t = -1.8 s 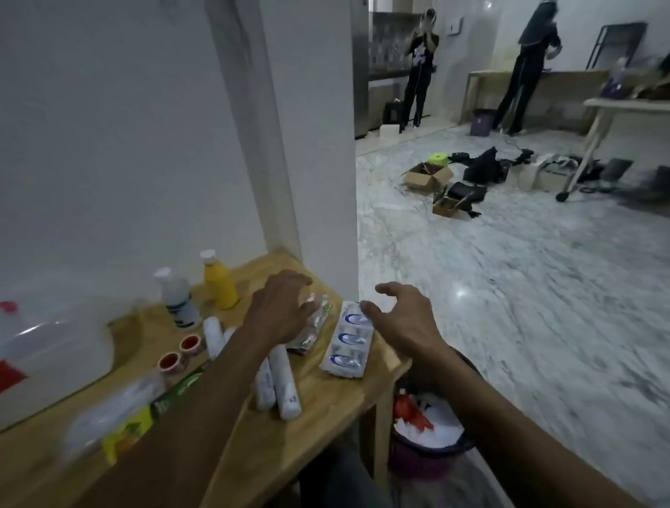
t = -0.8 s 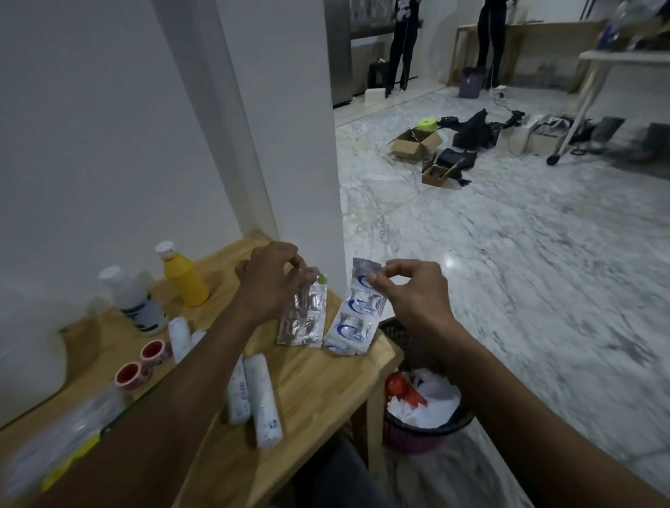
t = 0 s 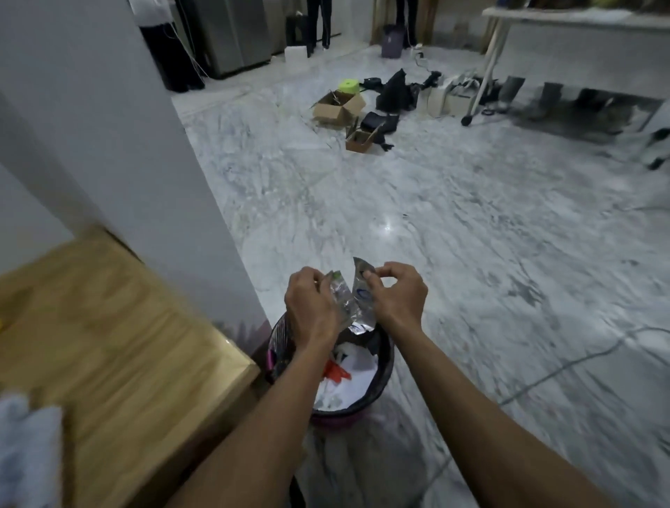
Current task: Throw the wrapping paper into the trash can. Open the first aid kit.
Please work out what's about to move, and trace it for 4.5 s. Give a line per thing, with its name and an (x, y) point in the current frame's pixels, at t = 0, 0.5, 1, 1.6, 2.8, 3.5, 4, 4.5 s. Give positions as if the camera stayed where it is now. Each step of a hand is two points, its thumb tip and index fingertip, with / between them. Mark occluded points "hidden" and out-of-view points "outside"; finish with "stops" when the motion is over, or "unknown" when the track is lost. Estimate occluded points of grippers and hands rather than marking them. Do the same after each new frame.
silver foil blister pack with green mark: (341, 299) (329, 338) (335, 388) (335, 388) hidden hidden hidden hidden
silver foil pack with blue print: (362, 297) (348, 333) (346, 374) (346, 374) hidden hidden hidden hidden
left hand: (325, 272)/(325, 281) (315, 317)/(314, 319) (317, 316)/(305, 310) (333, 283)/(316, 272) unknown
right hand: (368, 270)/(372, 275) (346, 307)/(350, 313) (342, 312)/(358, 302) (358, 282)/(377, 265) unknown

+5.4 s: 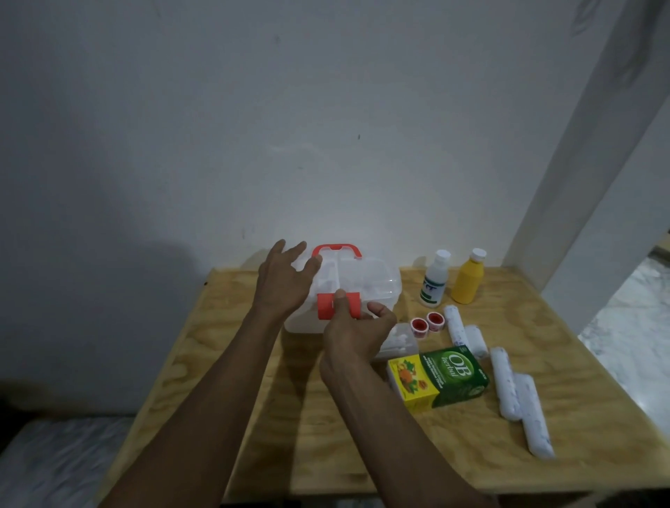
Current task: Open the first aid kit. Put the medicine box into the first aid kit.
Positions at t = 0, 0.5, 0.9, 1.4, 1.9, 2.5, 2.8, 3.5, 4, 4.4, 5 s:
green and yellow medicine box: (437, 378) (437, 378) (437, 378) (437, 378) (437, 378) (437, 378) (437, 378) (437, 378) (435, 380) (439, 363) (392, 257)
left hand: (316, 251)/(302, 238) (317, 253)/(302, 240) (304, 249)/(286, 239) (273, 247)/(278, 247) (332, 263)/(301, 245) (330, 266)/(302, 247) (328, 266)/(303, 247) (326, 268)/(303, 252) stops
right hand: (342, 290)/(368, 303) (341, 314)/(343, 295) (347, 290)/(346, 284) (350, 243)/(353, 235) (351, 163)/(353, 150) (348, 171)/(349, 154) (349, 172)/(350, 147) (414, 315)/(407, 283) (466, 406)/(448, 363) (469, 386)/(454, 341) (408, 261)/(410, 235)

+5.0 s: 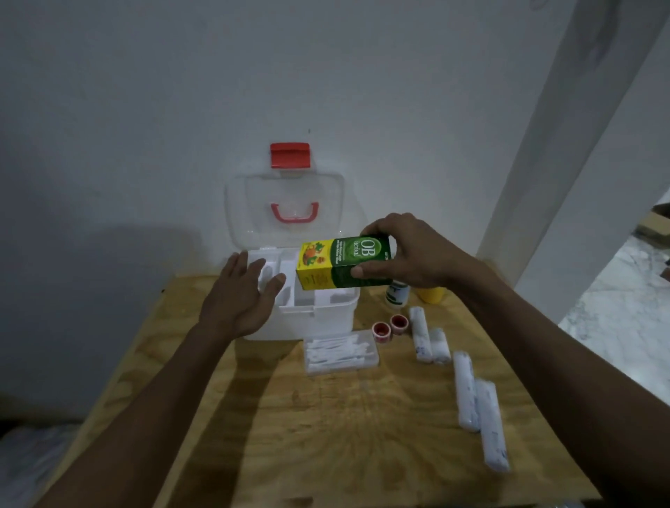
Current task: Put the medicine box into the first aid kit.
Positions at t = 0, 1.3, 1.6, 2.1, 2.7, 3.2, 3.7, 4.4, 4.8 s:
green and yellow medicine box: (344, 262) (317, 290) (315, 295) (315, 299) (314, 307) (310, 306) (307, 304) stops
right hand: (356, 268)/(362, 238) (307, 302)/(313, 275) (308, 307)/(312, 278) (308, 307)/(312, 281) (307, 282)/(297, 274) (300, 272)/(298, 259) (287, 259)/(294, 246) (292, 257)/(299, 239) (293, 258)/(301, 233)

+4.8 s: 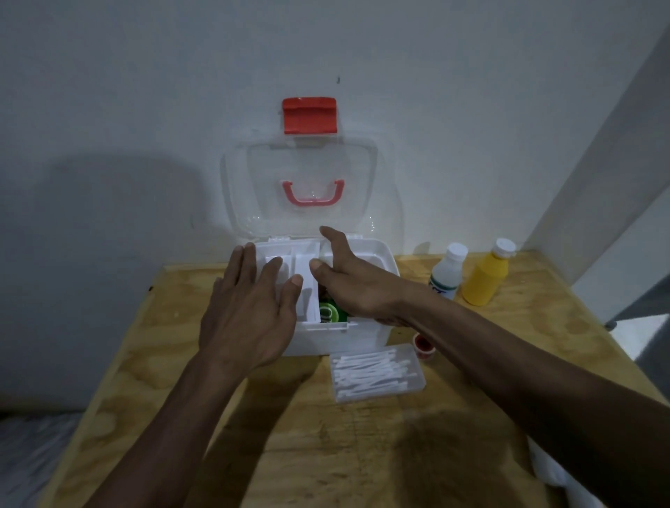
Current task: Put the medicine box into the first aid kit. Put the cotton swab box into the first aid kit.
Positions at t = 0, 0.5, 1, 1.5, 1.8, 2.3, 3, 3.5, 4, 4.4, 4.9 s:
clear cotton swab box: (377, 372) (377, 372) (377, 374) (392, 391) (396, 282) (357, 268) (347, 280) (339, 284) (339, 289) stops
right hand: (316, 256)/(323, 222) (390, 334)/(403, 317) (392, 403)/(398, 349) (425, 434)/(407, 349) (415, 311)/(419, 243) (370, 279)/(381, 241) (341, 290)/(349, 252) (346, 279)/(338, 261) (344, 254)/(336, 237) (338, 241)/(340, 230) (334, 243)/(336, 240)

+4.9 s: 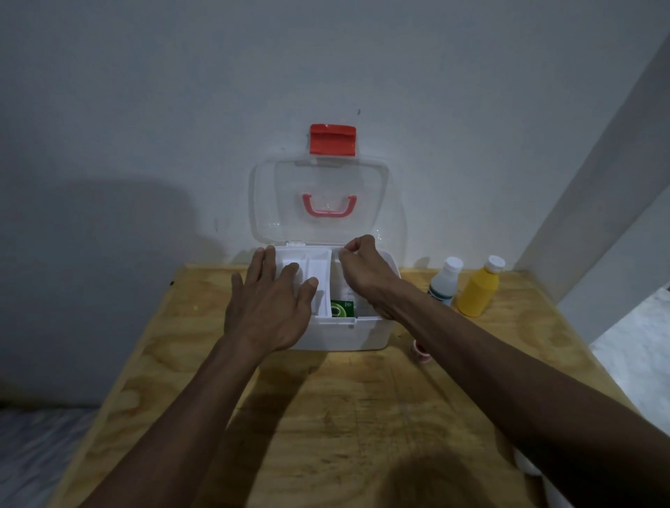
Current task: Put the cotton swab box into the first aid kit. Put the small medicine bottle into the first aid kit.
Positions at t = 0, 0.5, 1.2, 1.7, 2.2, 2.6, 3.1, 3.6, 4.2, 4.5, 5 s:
small red and white roll: (421, 352) (421, 352) (421, 352) (421, 352) (421, 352) (421, 352) (425, 348) (412, 366) (269, 259) (273, 262) (276, 270)
small red and white roll: (439, 341) (439, 341) (439, 341) (439, 341) (439, 341) (439, 341) (440, 339) (442, 337) (304, 252) (291, 257) (292, 266)
left hand: (312, 280)/(298, 261) (313, 280)/(299, 260) (311, 279)/(297, 260) (311, 280)/(296, 262) (310, 278)/(294, 259) (409, 331)/(395, 308) (439, 356)/(433, 345) (422, 389)/(422, 366) (272, 258)/(267, 253) (273, 265)/(271, 255) (276, 270)/(274, 261)
right hand: (345, 250)/(347, 248) (332, 246)/(326, 242) (329, 249)/(322, 239) (333, 249)/(325, 240) (382, 239)/(368, 236) (479, 300)/(473, 297) (445, 341)/(439, 337) (444, 340)/(446, 342) (298, 249)/(301, 248) (287, 255)/(289, 247) (288, 259)/(289, 253)

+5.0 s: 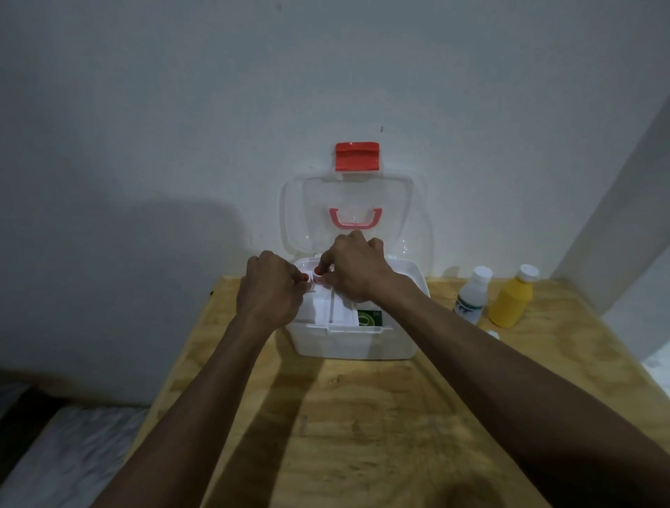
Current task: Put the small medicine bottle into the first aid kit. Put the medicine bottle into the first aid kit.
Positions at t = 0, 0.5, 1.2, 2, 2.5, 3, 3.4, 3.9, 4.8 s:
white medicine bottle with green label: (472, 296) (472, 296) (472, 296) (484, 293) (506, 261) (394, 246) (394, 271) (393, 290) (394, 292)
yellow medicine bottle with white cap: (513, 299) (513, 299) (513, 299) (514, 300) (536, 261) (427, 264) (415, 288) (412, 301) (413, 305)
left hand: (305, 280)/(303, 272) (340, 284)/(331, 270) (499, 292)/(484, 267) (496, 284)/(485, 269) (516, 233)/(500, 211) (396, 215)/(386, 203) (398, 246)/(391, 235) (401, 261)/(395, 254) (392, 267)/(397, 257)
right hand: (317, 271)/(317, 264) (372, 266)/(366, 257) (536, 279)/(543, 261) (521, 280)/(528, 271) (552, 228)/(558, 221) (434, 230)/(439, 224) (417, 259)/(421, 253) (411, 275)/(413, 272) (407, 288)/(413, 277)

